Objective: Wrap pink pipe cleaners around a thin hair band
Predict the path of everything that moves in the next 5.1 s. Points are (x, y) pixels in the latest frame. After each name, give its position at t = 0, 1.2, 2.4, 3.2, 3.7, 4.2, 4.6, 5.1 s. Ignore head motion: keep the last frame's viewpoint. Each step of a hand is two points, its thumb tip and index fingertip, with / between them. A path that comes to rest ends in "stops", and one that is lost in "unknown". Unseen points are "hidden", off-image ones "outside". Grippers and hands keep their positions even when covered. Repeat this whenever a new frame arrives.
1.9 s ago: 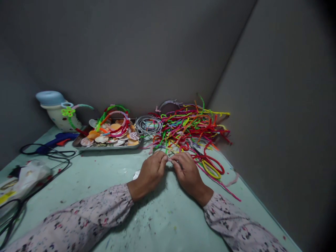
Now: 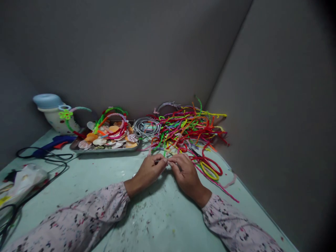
pink pipe cleaner: (166, 162) (161, 166) (163, 165) (167, 162) (168, 156) (165, 152) stops
left hand: (166, 159)/(165, 168) (169, 161)/(164, 169) (168, 162)/(168, 161) (167, 162)/(168, 161) (168, 162)/(167, 162) (169, 163)/(165, 163) (169, 164)/(168, 161) (167, 163)/(166, 164)

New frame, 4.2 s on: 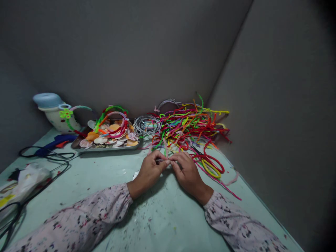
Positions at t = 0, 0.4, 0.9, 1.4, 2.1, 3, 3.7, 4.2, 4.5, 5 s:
pink pipe cleaner: (166, 150) (169, 151) (169, 151) (169, 151) (166, 154) (164, 157) (168, 159) stops

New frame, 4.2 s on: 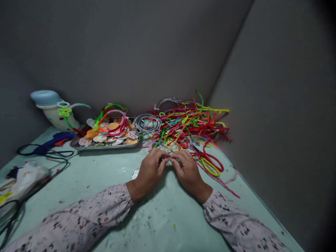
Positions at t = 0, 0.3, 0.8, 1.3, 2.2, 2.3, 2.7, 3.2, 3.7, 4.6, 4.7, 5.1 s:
pink pipe cleaner: (169, 157) (169, 158) (169, 158) (169, 158) (168, 158) (168, 158) (168, 157) (168, 158) (168, 157) (166, 171) stops
left hand: (168, 158)/(170, 157) (167, 158)/(169, 158) (168, 158)/(168, 157) (168, 158)/(167, 158) (166, 156)/(166, 161) (166, 156)/(166, 161) (166, 156)/(166, 161) (166, 156)/(165, 162) (165, 154)/(165, 162) stops

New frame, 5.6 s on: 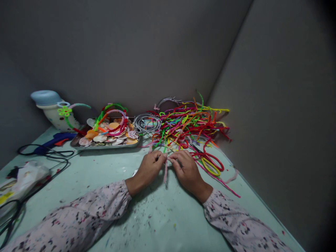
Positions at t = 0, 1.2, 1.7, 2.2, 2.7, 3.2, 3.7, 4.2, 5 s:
pink pipe cleaner: (166, 170) (168, 168) (169, 166) (171, 163) (170, 156) (170, 151) (170, 153) (169, 153) (167, 151)
left hand: (167, 153)/(161, 164) (163, 159)/(168, 154) (167, 159)/(169, 156) (169, 158)/(168, 158) (171, 158)/(168, 159) (171, 158)/(167, 158) (168, 157)/(168, 157) (167, 158)/(166, 159) (167, 156)/(165, 161)

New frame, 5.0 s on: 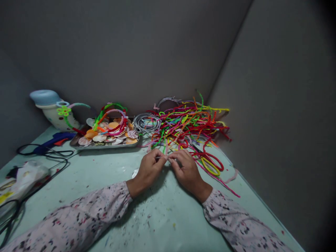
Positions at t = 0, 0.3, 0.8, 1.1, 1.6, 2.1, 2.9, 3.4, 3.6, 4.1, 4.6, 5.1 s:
pink pipe cleaner: (167, 150) (167, 150) (164, 152) (163, 152) (163, 153) (163, 153) (163, 152) (163, 152) (162, 152) (157, 148) stops

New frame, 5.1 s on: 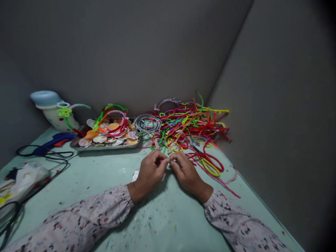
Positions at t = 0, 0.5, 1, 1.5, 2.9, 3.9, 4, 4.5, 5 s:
pink pipe cleaner: (158, 148) (158, 148) (167, 155) (168, 156) (167, 157) (167, 158) (167, 158) (162, 162) (162, 159)
left hand: (168, 159)/(167, 162) (167, 157)/(166, 160) (166, 155)/(168, 154) (166, 155)/(167, 159) (165, 154)/(163, 163) (166, 153)/(165, 164) (166, 153)/(164, 164) (166, 155)/(163, 164) (159, 145)/(165, 153)

